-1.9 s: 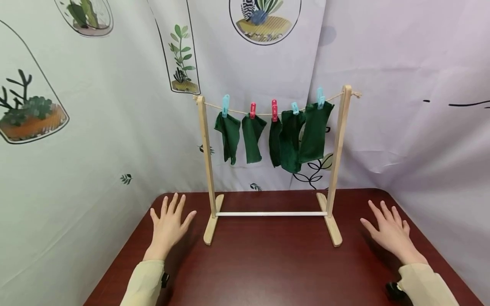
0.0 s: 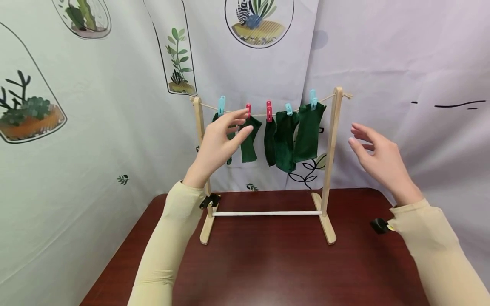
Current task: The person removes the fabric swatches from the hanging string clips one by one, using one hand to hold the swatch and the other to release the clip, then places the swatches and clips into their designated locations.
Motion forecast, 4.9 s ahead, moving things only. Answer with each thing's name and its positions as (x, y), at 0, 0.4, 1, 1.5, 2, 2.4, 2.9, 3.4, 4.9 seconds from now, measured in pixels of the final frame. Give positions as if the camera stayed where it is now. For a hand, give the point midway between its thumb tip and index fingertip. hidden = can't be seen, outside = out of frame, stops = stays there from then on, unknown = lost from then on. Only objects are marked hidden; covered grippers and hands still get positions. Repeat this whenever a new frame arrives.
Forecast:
dark green fabric swatch: (308, 133) (308, 133) (308, 133) (308, 133) (308, 135) (306, 135) (304, 135) (310, 136) (345, 155)
light blue clothespin: (313, 99) (313, 99) (313, 99) (313, 99) (313, 99) (311, 97) (312, 100) (313, 104) (248, 100)
left hand: (246, 119) (284, 111) (308, 106) (311, 91) (313, 90) (313, 91) (314, 93) (314, 93) (247, 93)
right hand: (350, 132) (335, 122) (328, 112) (323, 110) (320, 110) (317, 109) (317, 109) (318, 107) (347, 118)

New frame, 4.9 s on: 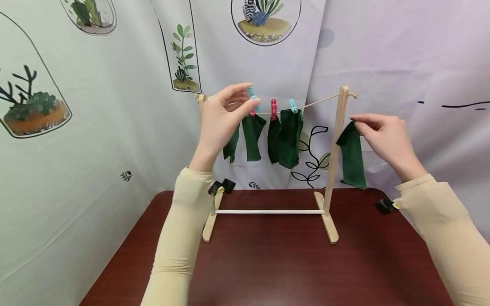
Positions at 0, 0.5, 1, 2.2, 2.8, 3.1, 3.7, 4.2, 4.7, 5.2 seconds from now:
dark green fabric swatch: (351, 156) (373, 167) (371, 187) (360, 213) (346, 212) (343, 211) (343, 217) (340, 219) (340, 221) (342, 225)
light blue clothespin: (253, 99) (199, 122) (188, 151) (187, 201) (190, 211) (189, 213) (195, 218) (196, 220) (199, 220) (201, 220)
left hand: (252, 91) (194, 114) (184, 144) (183, 196) (186, 208) (185, 210) (191, 215) (193, 217) (195, 218) (197, 218)
right hand: (354, 118) (377, 132) (379, 156) (365, 190) (351, 188) (347, 187) (345, 192) (340, 198) (338, 203) (339, 210)

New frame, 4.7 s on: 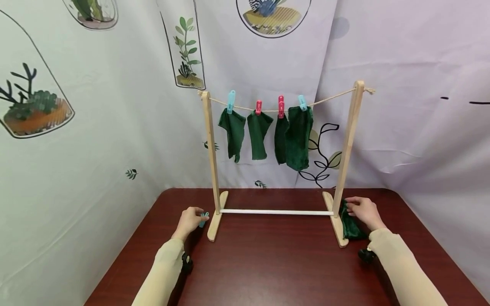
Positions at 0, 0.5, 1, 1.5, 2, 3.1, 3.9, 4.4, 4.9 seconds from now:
left hand: (200, 217) (202, 217) (203, 218) (201, 216) (195, 196) (198, 154) (243, 131) (276, 113) (292, 105)
right hand: (348, 205) (349, 212) (346, 212) (347, 210) (359, 190) (354, 156) (337, 134) (325, 124) (315, 117)

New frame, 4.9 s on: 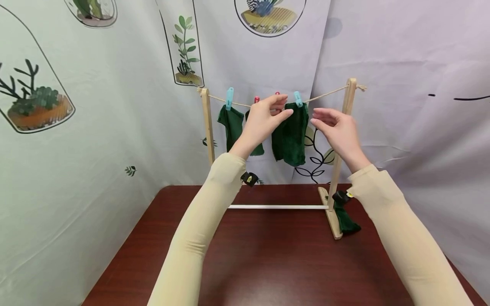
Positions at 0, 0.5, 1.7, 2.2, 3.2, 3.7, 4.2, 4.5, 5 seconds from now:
dark green fabric swatch: (295, 135) (295, 135) (294, 136) (294, 138) (299, 141) (311, 149) (319, 152) (332, 153) (346, 155)
light blue clothespin: (298, 99) (298, 99) (298, 99) (297, 101) (298, 100) (299, 93) (291, 93) (278, 95) (244, 105)
left hand: (288, 102) (293, 94) (296, 95) (295, 94) (295, 92) (297, 89) (287, 89) (274, 92) (238, 104)
right hand: (311, 113) (305, 110) (305, 107) (304, 108) (308, 110) (311, 113) (320, 113) (334, 112) (355, 117)

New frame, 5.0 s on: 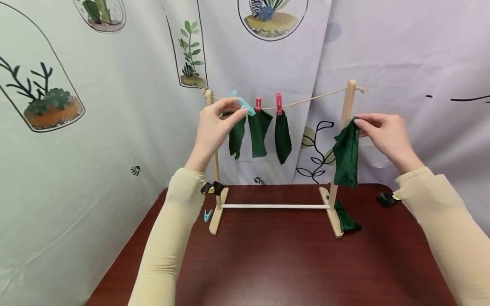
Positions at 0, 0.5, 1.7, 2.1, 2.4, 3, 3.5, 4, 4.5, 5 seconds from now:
dark green fabric swatch: (346, 155) (380, 157) (383, 198) (380, 207) (377, 206) (373, 207) (369, 208) (365, 208) stops
light blue clothespin: (247, 106) (204, 120) (180, 179) (183, 195) (182, 201) (185, 211) (184, 215) (185, 217) (191, 217) (197, 213)
left hand: (241, 104) (197, 117) (172, 179) (176, 193) (176, 199) (180, 212) (180, 216) (181, 218) (186, 218) (192, 215)
right hand: (355, 118) (391, 118) (398, 179) (393, 187) (391, 185) (382, 183) (375, 183) (368, 187) (363, 192) (362, 197)

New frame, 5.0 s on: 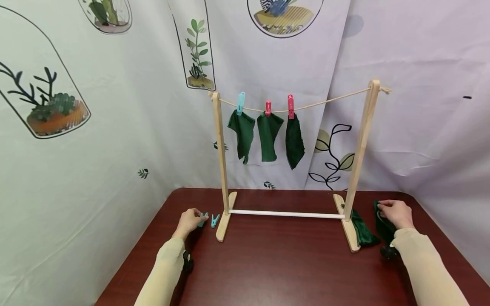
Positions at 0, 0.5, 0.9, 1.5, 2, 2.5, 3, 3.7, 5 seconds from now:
dark green fabric swatch: (384, 227) (384, 227) (382, 228) (385, 230) (390, 239) (390, 239) (390, 239) (390, 239) hidden
left hand: (199, 220) (199, 220) (199, 220) (199, 220) (193, 214) (208, 192) (220, 171) (264, 139) (289, 95)
right hand: (382, 207) (380, 210) (380, 212) (380, 211) (387, 195) (385, 170) (370, 159) (326, 135) (296, 123)

